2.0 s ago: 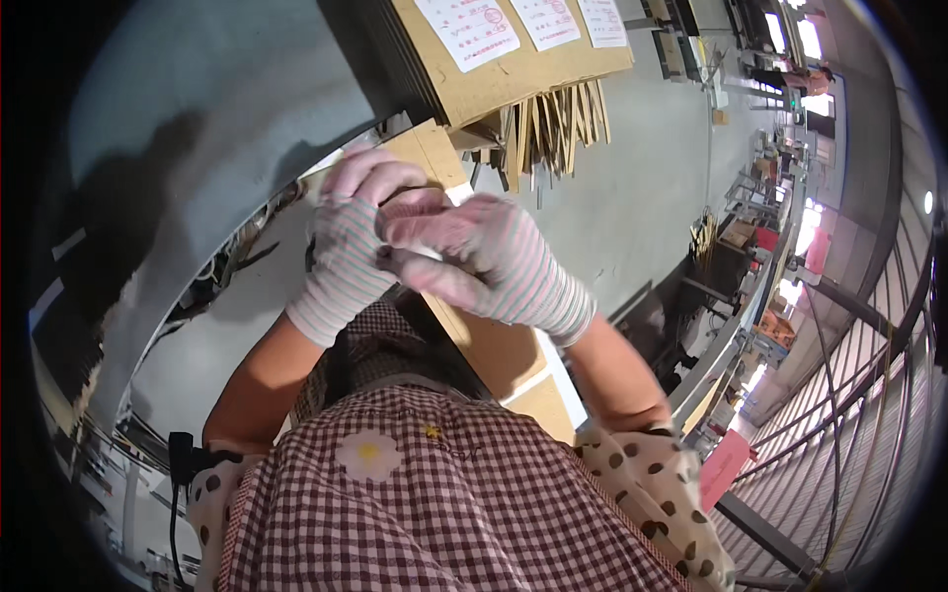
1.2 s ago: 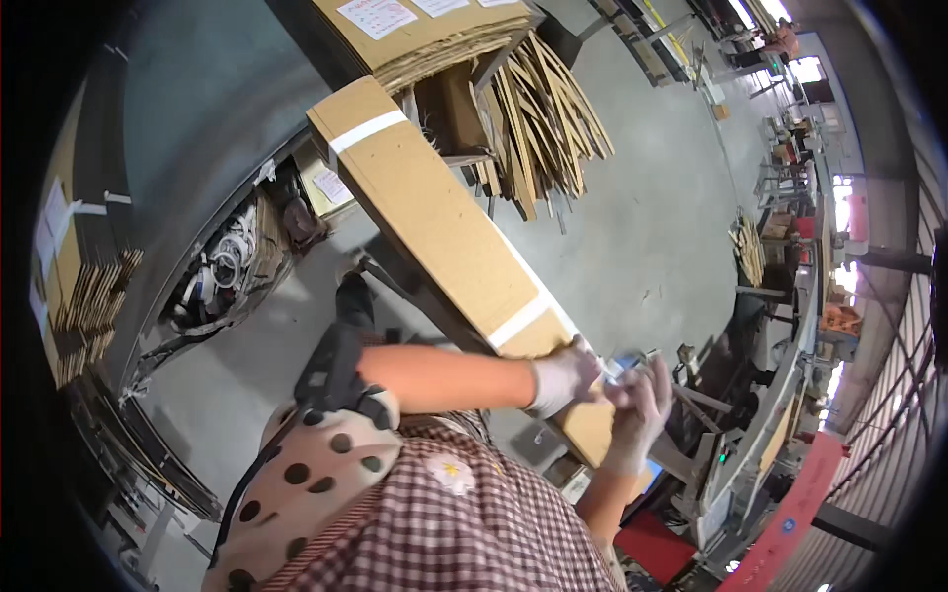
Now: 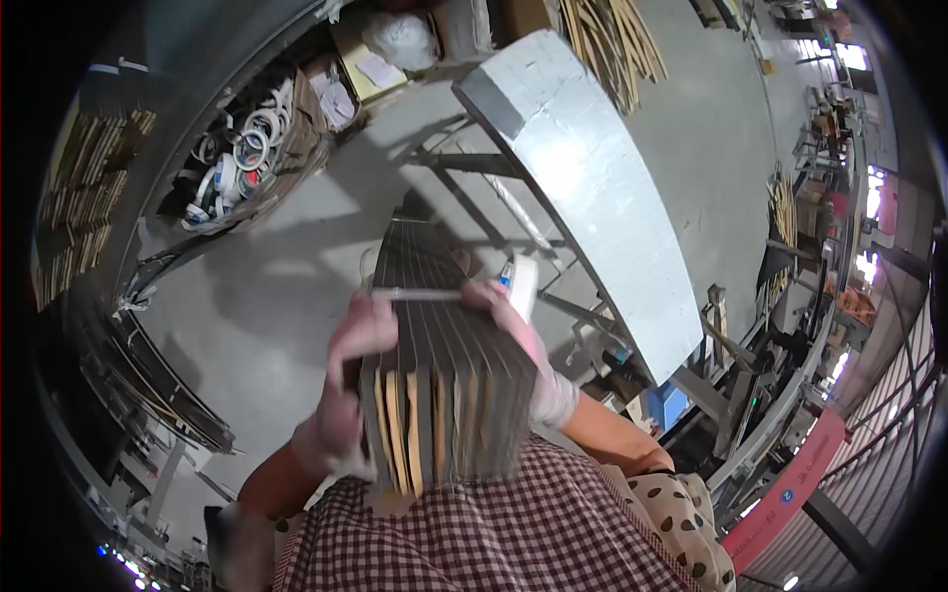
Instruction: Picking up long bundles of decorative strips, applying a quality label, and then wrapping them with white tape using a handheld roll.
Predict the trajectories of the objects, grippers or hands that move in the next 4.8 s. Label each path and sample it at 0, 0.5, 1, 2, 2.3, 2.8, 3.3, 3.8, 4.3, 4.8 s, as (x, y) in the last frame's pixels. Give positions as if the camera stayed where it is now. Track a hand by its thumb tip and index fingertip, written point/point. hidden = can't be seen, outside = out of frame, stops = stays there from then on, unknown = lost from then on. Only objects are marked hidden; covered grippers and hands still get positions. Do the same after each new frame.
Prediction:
white tape roll: (518, 284) (508, 287) (521, 238) (548, 127) (616, 120) (668, 119) outside outside outside outside
long bundle of tan strips: (432, 333) (430, 334) (653, 215) hidden hidden hidden hidden hidden hidden hidden
left hand: (425, 418)/(393, 331) (395, 380)/(380, 311) (527, 442)/(564, 326) (171, 105)/(213, 62) (184, 94)/(207, 59) outside outside outside outside outside
right hand: (465, 386)/(461, 301) (444, 375)/(460, 281) (821, 299)/(814, 257) (549, 134)/(552, 100) (632, 166)/(630, 170) (655, 111)/(646, 122) outside outside outside (604, 4)/outside

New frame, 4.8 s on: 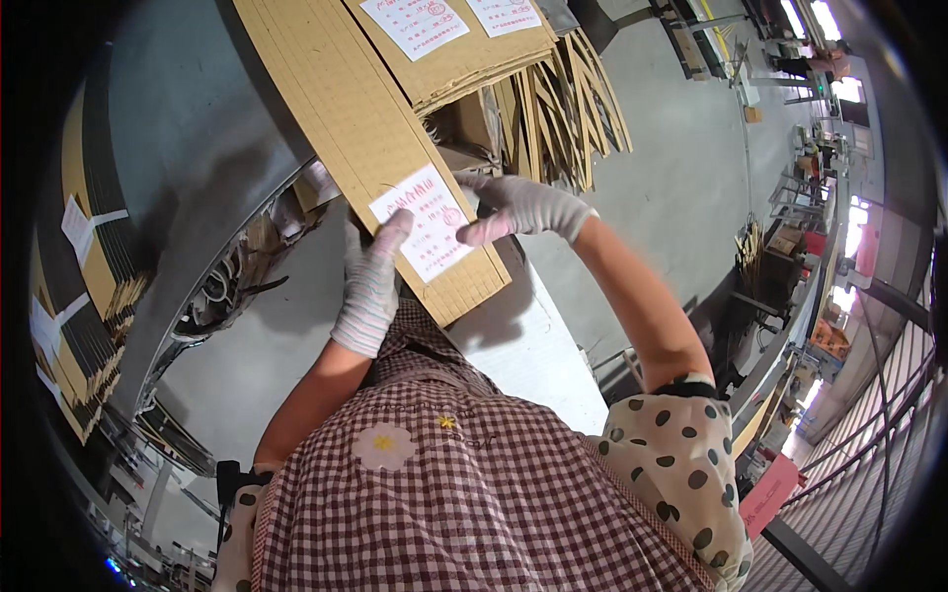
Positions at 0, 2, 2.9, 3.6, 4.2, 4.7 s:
white tape roll: (477, 192) (351, 261) hidden (438, 228) (525, 194) (368, 292)
long bundle of tan strips: (355, 126) (375, 112) (378, 111) (398, 153) (396, 165) (413, 162)
left hand: (408, 213)/(375, 181) (340, 253)/(360, 238) (379, 182)/(348, 163) (398, 272)/(387, 261) (419, 208)/(433, 189) (368, 272)/(375, 265)
right hand: (473, 251)/(452, 182) (419, 292)/(460, 195) (490, 179)/(475, 160) (444, 300)/(412, 282) (396, 293)/(442, 191) (415, 253)/(451, 164)

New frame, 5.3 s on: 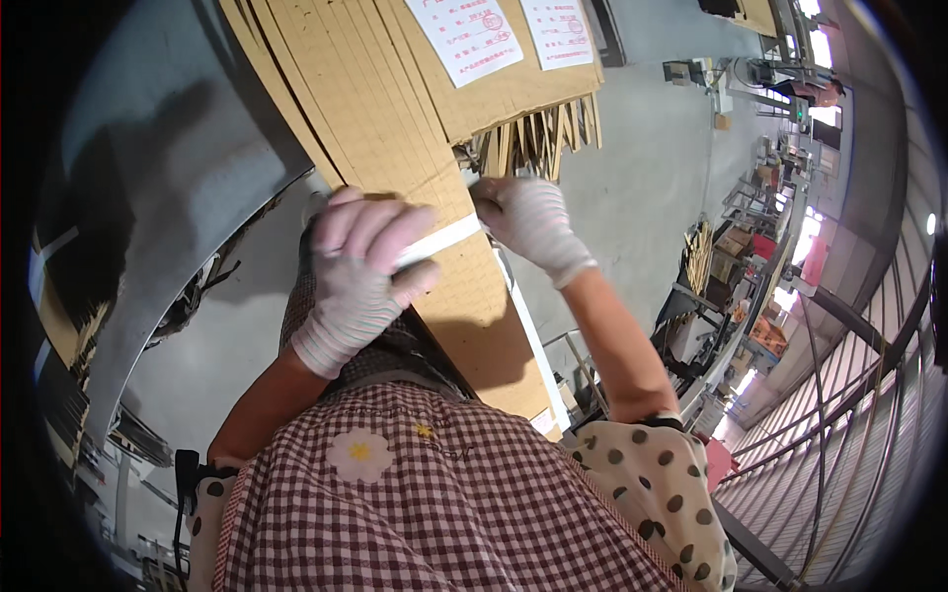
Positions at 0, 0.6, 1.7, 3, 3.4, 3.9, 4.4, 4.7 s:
white tape roll: hidden hidden (517, 184) (486, 176) (564, 383) (510, 418) (440, 458) (428, 444)
long bundle of tan strips: (430, 222) (462, 316) (448, 256) (482, 319) (482, 319) (590, 469) (382, 468) (375, 462)
left hand: (413, 258)/(401, 211) (374, 198)/(349, 169) (406, 185)/(417, 157) (432, 289)/(476, 216) (519, 408)/(542, 401) (503, 483)/(567, 444) (392, 524)/(374, 505) (377, 531)/(362, 494)
right hand: (474, 206)/(475, 194) (471, 217)/(452, 193) (383, 270)/(434, 184) (485, 186)/(486, 164) (590, 400)/(604, 373) (615, 495)/(626, 473) (410, 517)/(413, 464) (402, 511)/(397, 436)

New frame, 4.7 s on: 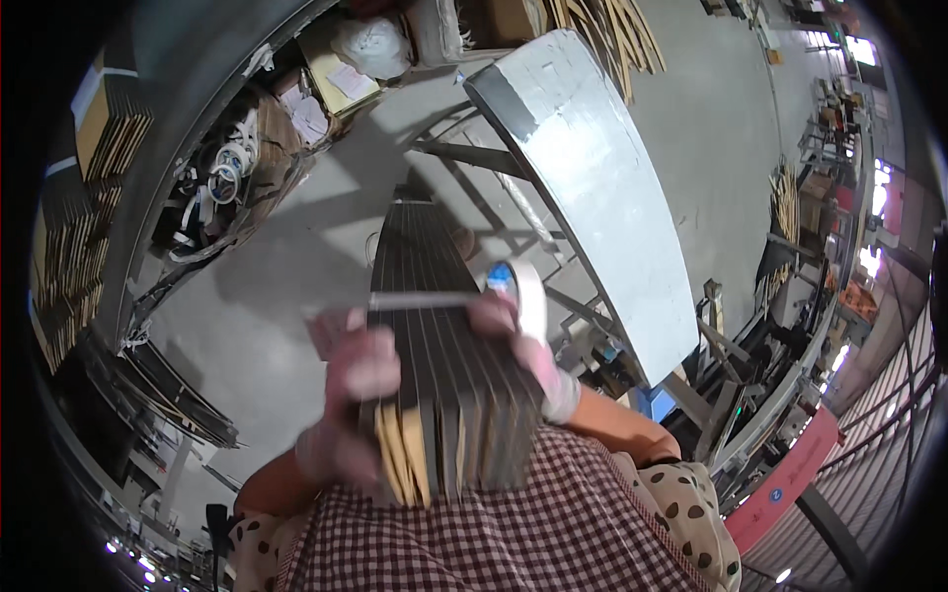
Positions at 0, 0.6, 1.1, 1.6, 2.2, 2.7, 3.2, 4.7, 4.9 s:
white tape roll: (515, 299) (457, 235) hidden hidden hidden (680, 136) outside outside (682, 15)
long bundle of tan strips: (432, 348) (388, 309) (661, 243) hidden hidden hidden hidden hidden hidden
left hand: (415, 458)/(390, 364) (287, 313)/(314, 271) (619, 303)/(611, 290) (178, 52)/outside (210, 43)/(227, 23) outside outside outside outside
right hand: (467, 425)/(467, 294) (414, 370)/(439, 236) (892, 350)/(902, 345) (487, 201)/(513, 141) (635, 175)/(633, 192) (667, 124)/(656, 130) outside (630, 29)/outside (632, 101)/outside

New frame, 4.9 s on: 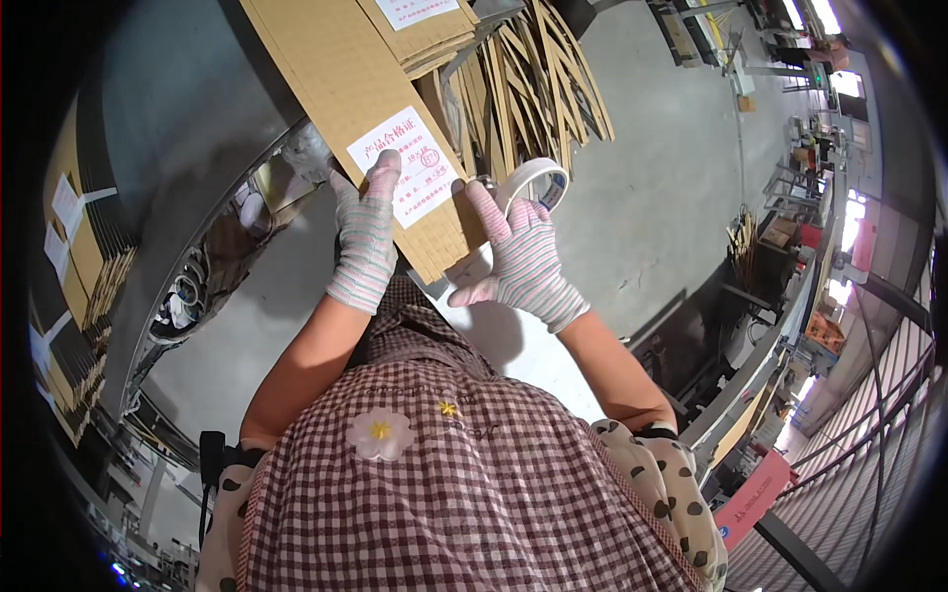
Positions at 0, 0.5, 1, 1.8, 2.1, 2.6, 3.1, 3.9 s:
white tape roll: (533, 189) (536, 193) (519, 178) (442, 157) (450, 152) (462, 229) (428, 177) (489, 149)
long bundle of tan strips: (348, 89) (347, 87) (335, 68) stops
left hand: (397, 156)/(355, 145) (397, 156)/(355, 149) (473, 225)/(437, 147) (443, 232)/(431, 199) (435, 215)/(418, 188) (333, 230)/(323, 232) (419, 227)/(396, 167) (371, 200)/(383, 189)
right hand: (456, 309)/(472, 182) (437, 294)/(479, 183) (507, 337)/(557, 132) (408, 338)/(452, 121) (403, 340)/(444, 115) (436, 253)/(425, 193) (414, 264)/(403, 177) (485, 165)/(497, 135)

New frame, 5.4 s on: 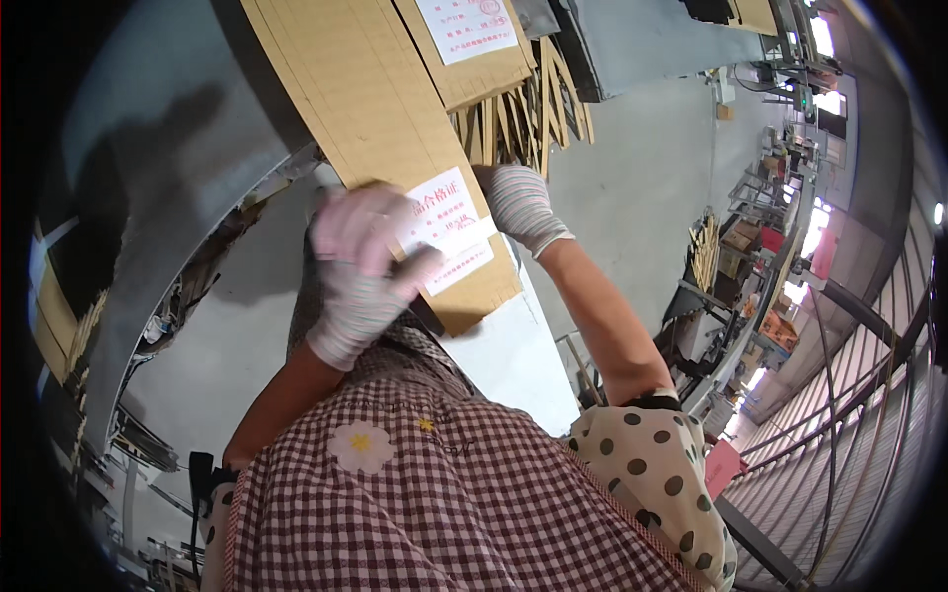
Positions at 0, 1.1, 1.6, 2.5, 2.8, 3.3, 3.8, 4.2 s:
white tape roll: hidden (491, 176) (324, 259) (489, 176) (497, 232) (498, 200) (499, 156) (513, 162)
long bundle of tan strips: (378, 118) (372, 167) (362, 183) (430, 217) (437, 246) (471, 297) (471, 297) (444, 254)
left hand: (428, 253)/(416, 203) (368, 231)/(354, 198) (338, 234)/(343, 221) (353, 198)/(283, 163) (403, 282)/(353, 221) (368, 210)/(328, 171) (347, 198)/(338, 182) (469, 157)/(485, 121)
right hand: (469, 190)/(469, 186) (407, 297)/(457, 207) (379, 305)/(432, 197) (465, 175)/(458, 171) (495, 240)/(481, 233) (522, 185)/(494, 140) (485, 155)/(510, 125) (370, 262)/(456, 148)

